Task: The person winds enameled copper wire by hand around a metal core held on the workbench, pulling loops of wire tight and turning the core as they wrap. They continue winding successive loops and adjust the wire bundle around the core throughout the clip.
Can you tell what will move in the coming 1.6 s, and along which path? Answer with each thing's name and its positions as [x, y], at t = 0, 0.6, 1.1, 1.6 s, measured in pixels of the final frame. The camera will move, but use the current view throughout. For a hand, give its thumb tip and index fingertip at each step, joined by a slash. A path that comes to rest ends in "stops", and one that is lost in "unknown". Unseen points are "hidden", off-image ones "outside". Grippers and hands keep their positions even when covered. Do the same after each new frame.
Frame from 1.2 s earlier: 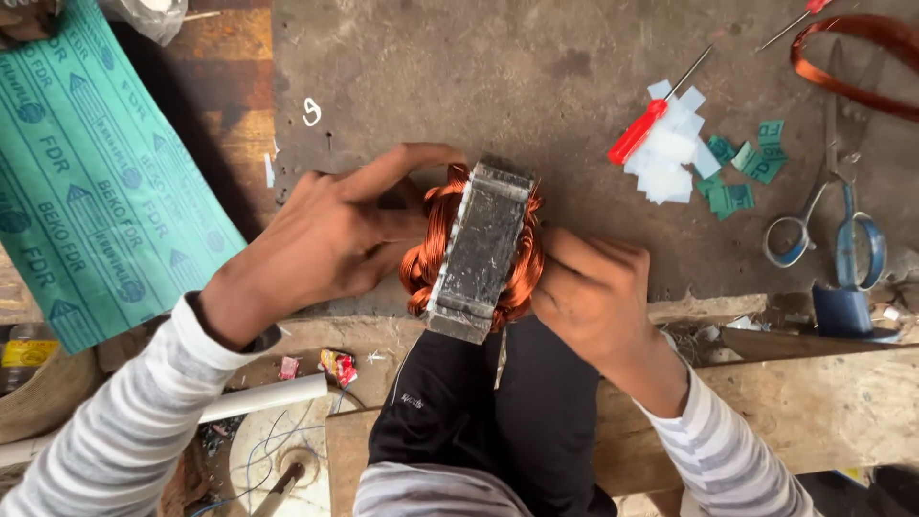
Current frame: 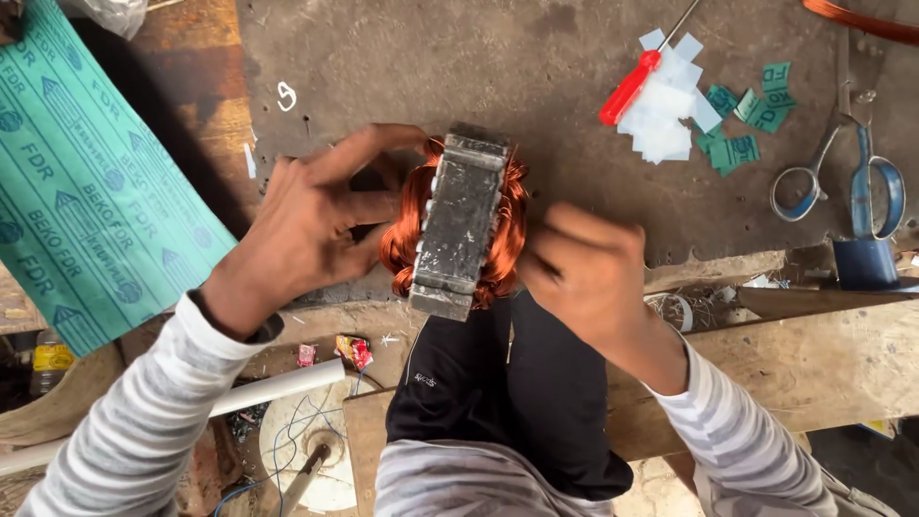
left hand: [407, 224]/[417, 213] [375, 233]/[417, 218] [473, 300]/[414, 238] [428, 319]/[433, 220]
right hand: [532, 248]/[545, 258] [532, 258]/[539, 264] [522, 279]/[527, 262] [733, 444]/[743, 445]

